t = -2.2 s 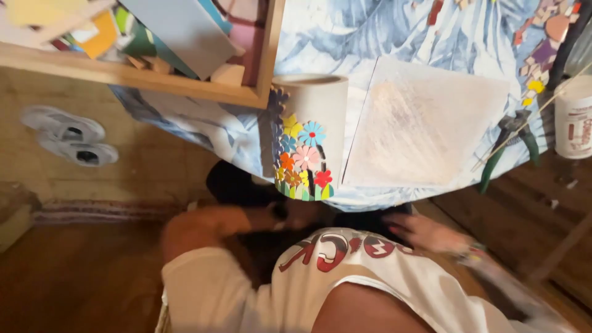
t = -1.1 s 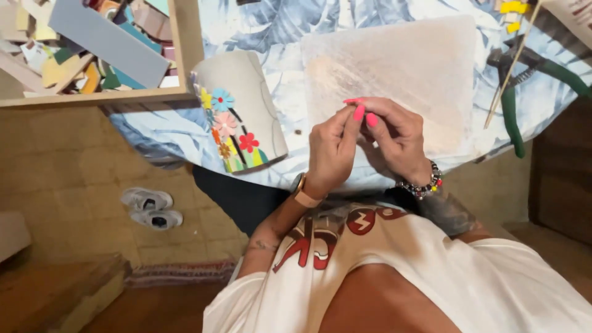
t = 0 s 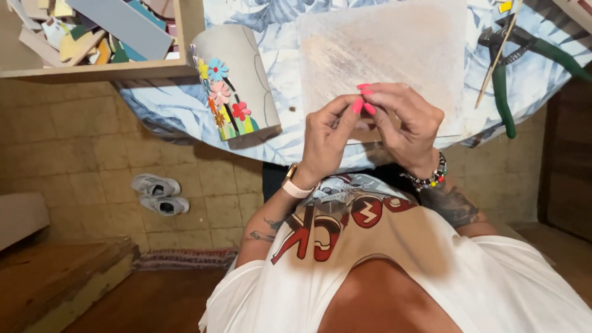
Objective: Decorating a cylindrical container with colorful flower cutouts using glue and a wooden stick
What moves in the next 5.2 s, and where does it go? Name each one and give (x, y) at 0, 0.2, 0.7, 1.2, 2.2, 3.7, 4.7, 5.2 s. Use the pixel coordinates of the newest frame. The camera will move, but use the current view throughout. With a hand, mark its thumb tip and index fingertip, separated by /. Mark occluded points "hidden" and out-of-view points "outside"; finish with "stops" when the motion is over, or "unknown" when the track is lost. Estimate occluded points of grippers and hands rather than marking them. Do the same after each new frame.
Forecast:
tiny dark mosaic tile piece: (363, 98) (363, 100) (368, 109) (367, 111) hidden hidden (386, 118) (329, 137)
left hand: (359, 100)/(376, 101) (360, 106)/(372, 105) (360, 110)/(372, 108) (362, 108)/(376, 106) (351, 103)/(366, 99) (374, 118)/(378, 112) (386, 118)/(380, 113) (355, 154)/(354, 150)
right hand: (363, 101)/(363, 97) (366, 103)/(364, 98) (365, 112)/(366, 103) (364, 114)/(379, 103) (371, 100)/(369, 96) (371, 113)/(382, 111) (563, 36)/(562, 16) unknown

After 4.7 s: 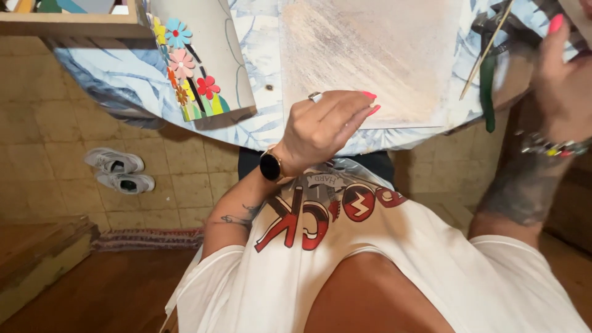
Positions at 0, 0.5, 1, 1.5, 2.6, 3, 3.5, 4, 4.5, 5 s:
white glue bottle with brown nozzle: hidden hidden (471, 25) (294, 8) (442, 72) (467, 77) (474, 84) (472, 60) outside outside
tiny dark mosaic tile piece: (373, 105) (308, 123) (241, 143) (170, 164) (206, 157) (224, 157) (225, 159) (233, 158) (361, 139) (431, 100)
left hand: (372, 105)/(367, 99) (337, 146)/(336, 140) (227, 179)/(219, 175) (172, 162)/(164, 158) (187, 152)/(203, 146) (201, 149)/(220, 144) (224, 165)/(219, 150) (220, 148)/(225, 151) (357, 142)/(353, 135) (432, 99)/(424, 110)

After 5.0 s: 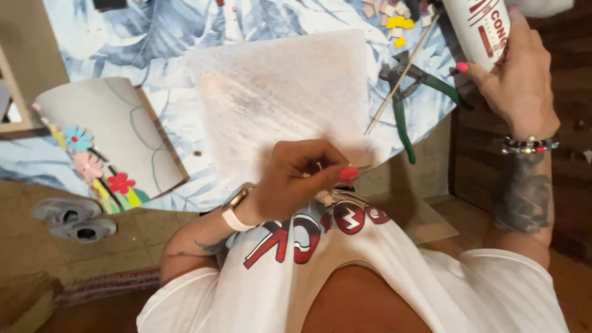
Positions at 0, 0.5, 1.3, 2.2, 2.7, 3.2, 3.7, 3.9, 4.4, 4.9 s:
cylindrical container with mosaic flowers: (111, 143) (111, 143) (111, 143) (111, 143) (99, 143) (101, 143) (101, 142) (101, 141) (101, 142) (97, 144)
white glue bottle with brown nozzle: (481, 26) (457, 52) stops
tiny dark mosaic tile piece: (352, 167) (278, 183) (134, 212) (129, 163) (126, 153) (123, 155) (127, 156) (129, 154) (132, 154) (134, 154)
left hand: (352, 169)/(349, 175) (232, 196)/(237, 201) (123, 219)/(133, 227) (49, 288)/(71, 228) (81, 241)/(83, 182) (96, 240)/(93, 177) (107, 240)/(96, 172) (111, 237)/(97, 172) (115, 234)/(100, 168) (117, 232)/(102, 171)
right hand: (469, 69)/(506, 17) (273, 175)/(269, 171) (131, 219)/(121, 209) (131, 162)/(125, 157) (127, 153)/(131, 147) (127, 156)/(126, 152) (129, 158)/(129, 153) (133, 157)/(132, 152) (135, 156)/(135, 152) (137, 155)/(137, 150)

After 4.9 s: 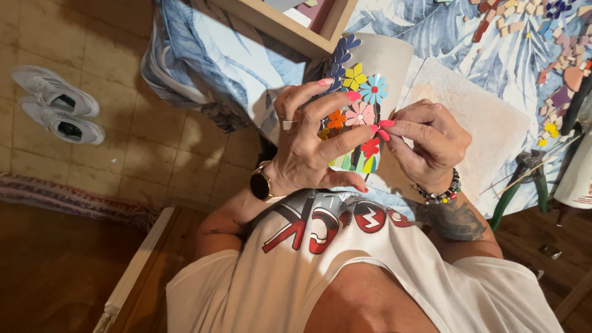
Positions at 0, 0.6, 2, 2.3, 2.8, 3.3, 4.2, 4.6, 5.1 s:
cylindrical container with mosaic flowers: (366, 103) (367, 102) (369, 101) (370, 102) (372, 105) (415, 106) (406, 123) (400, 111) (391, 113)
long thin wooden stick: (542, 162) (542, 162) (542, 162) (542, 162) (542, 162) (542, 192) (541, 265) (512, 159) (494, 176)
left hand: (367, 199)/(373, 133) (372, 194)/(377, 130) (373, 198)/(374, 132) (371, 196)/(371, 130) (369, 197)/(357, 126) (384, 236)/(380, 160) (384, 225)/(368, 148) (383, 199)/(378, 127) (378, 200)/(374, 136)
right hand: (386, 132)/(390, 127) (389, 134)/(391, 130) (390, 134)/(391, 130) (394, 140)/(395, 130) (393, 192)/(375, 126) (503, 169)/(483, 177) (506, 222)/(495, 237) (453, 133)/(430, 125) (420, 136)/(413, 132)

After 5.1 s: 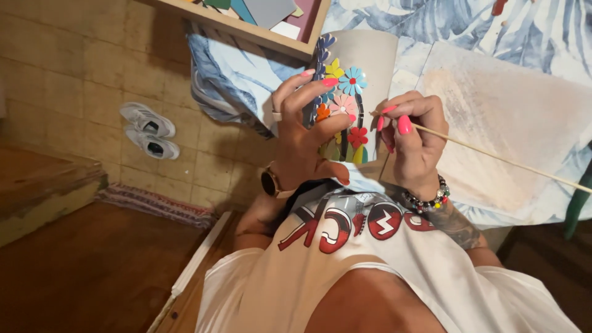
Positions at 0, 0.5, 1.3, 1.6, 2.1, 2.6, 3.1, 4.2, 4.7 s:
cylindrical container with mosaic flowers: (354, 96) (348, 99) (345, 100) (345, 100) (343, 101) (343, 100) (343, 100) (344, 101) (338, 104)
long thin wooden stick: (486, 154) (475, 146) (472, 150) (470, 150) (465, 156) (465, 159) (461, 161) (452, 229) (453, 227)
left hand: (344, 181)/(349, 122) (339, 182)/(349, 122) (340, 184)/(346, 124) (339, 184)/(347, 124) (335, 184)/(346, 125) (333, 184)/(345, 126) (333, 183)/(345, 124) (334, 186)/(334, 117) (335, 205)/(319, 118)
right hand: (402, 118)/(399, 115) (389, 119)/(399, 120) (385, 121)/(394, 122) (386, 120)/(395, 121) (383, 119)/(393, 121) (386, 124)/(397, 127) (383, 125)/(393, 127) (400, 137)/(388, 124) (395, 144)/(370, 124)

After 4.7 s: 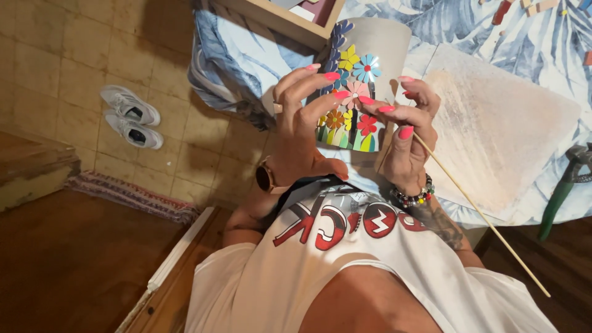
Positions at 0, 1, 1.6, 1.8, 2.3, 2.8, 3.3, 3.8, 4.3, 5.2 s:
cylindrical container with mosaic flowers: (364, 85) (385, 84) (372, 80) (381, 96) outside (572, 29) (520, 66) (510, 64) stops
long thin wooden stick: (474, 205) (501, 135) (433, 182) (465, 192) outside outside outside outside outside outside
left hand: (352, 186)/(342, 99) (365, 181)/(367, 103) (314, 107)/(320, 69) (335, 124)/(333, 80) outside (543, 14)/(569, 8) (506, 44)/(519, 34) (485, 46)/(497, 31) (490, 42)/(508, 50) (488, 42)/(507, 45)
right hand: (411, 131)/(385, 112) (425, 109)/(415, 109) (434, 78)/(417, 49) (452, 93)/(430, 56) outside outside (583, 117)/(570, 107) (560, 123)/(546, 117) (556, 122)/(544, 117) (545, 120)/(535, 113)

